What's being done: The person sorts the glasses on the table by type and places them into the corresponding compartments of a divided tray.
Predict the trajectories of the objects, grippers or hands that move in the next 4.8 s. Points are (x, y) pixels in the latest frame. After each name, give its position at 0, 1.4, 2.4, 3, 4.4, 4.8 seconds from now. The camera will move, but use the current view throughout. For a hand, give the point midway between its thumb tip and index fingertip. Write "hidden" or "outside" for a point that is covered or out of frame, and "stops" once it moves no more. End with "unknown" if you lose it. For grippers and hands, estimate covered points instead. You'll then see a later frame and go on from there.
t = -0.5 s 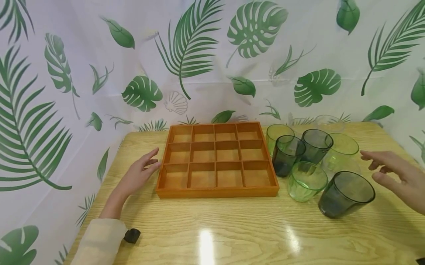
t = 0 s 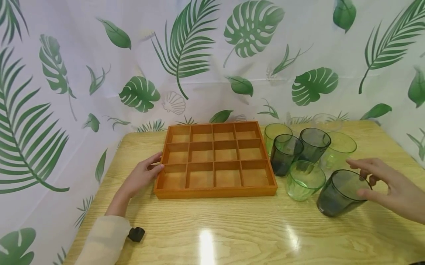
dark smoky glass: (343, 194) (339, 206) (295, 192) (266, 180) (220, 144) (217, 137)
right hand: (343, 170) (331, 193) (291, 180) (263, 168) (222, 132) (219, 126)

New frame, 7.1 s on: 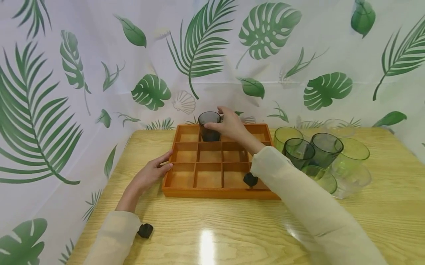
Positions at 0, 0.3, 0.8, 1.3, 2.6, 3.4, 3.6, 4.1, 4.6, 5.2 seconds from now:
dark smoky glass: (298, 152) (298, 152) (298, 152) (298, 152) (295, 158) (296, 160) (296, 158) (302, 148) (283, 150) (252, 152)
right hand: (218, 118) (224, 118) (248, 127) (278, 135) (298, 147) (294, 151) (295, 148) (300, 138) (282, 138) (253, 141)

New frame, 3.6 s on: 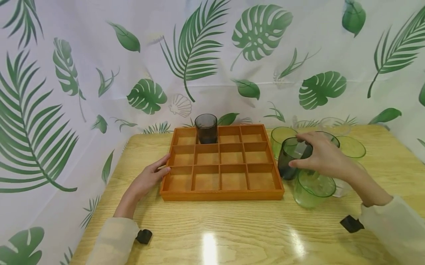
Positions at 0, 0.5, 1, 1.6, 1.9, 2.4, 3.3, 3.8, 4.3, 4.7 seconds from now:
dark smoky glass: (293, 158) (298, 148) (278, 150) (249, 154) (241, 153) (238, 145) (232, 127) (233, 121) (231, 127) (231, 126)
right hand: (292, 148) (295, 137) (277, 138) (249, 142) (242, 142) (239, 134) (235, 118) (236, 110) (235, 118) (249, 111)

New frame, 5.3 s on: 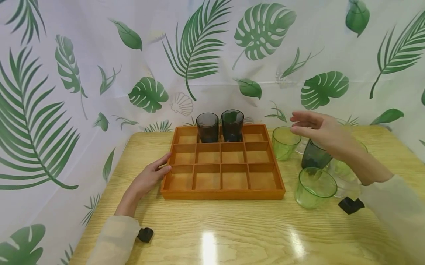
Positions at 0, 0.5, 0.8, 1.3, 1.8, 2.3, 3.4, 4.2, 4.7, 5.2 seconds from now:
dark smoky glass: (317, 155) (317, 155) (317, 155) (317, 155) (318, 150) (319, 151) (307, 145) (273, 152) (266, 155) (267, 143)
right hand: (291, 123) (325, 128) (335, 132) (326, 139) (321, 141) (319, 142) (308, 135) (274, 139) (266, 141) (267, 129)

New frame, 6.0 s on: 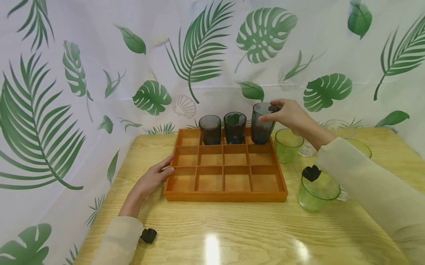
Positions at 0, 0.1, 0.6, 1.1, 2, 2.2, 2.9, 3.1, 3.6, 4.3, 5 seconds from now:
light green glass: (318, 191) (318, 191) (318, 191) (318, 191) (318, 191) (318, 191) (318, 191) (318, 191) (318, 191) (318, 191) (323, 181)
right hand: (266, 112) (266, 110) (264, 110) (264, 118) (299, 122) (306, 127) (324, 155) (321, 165) (320, 175) (316, 182) (318, 170)

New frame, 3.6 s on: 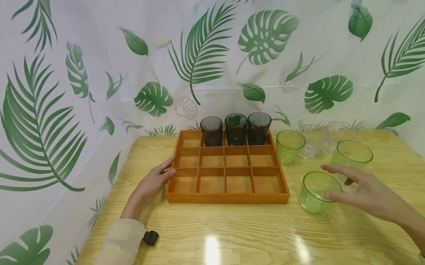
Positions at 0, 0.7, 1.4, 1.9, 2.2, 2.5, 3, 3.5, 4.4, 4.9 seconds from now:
light green glass: (319, 192) (320, 192) (325, 182) (312, 174) (298, 173) (282, 175) (254, 178) (228, 184) (207, 163) (210, 147)
right hand: (321, 176) (318, 184) (320, 171) (308, 165) (294, 164) (280, 164) (254, 168) (229, 173) (211, 153) (214, 137)

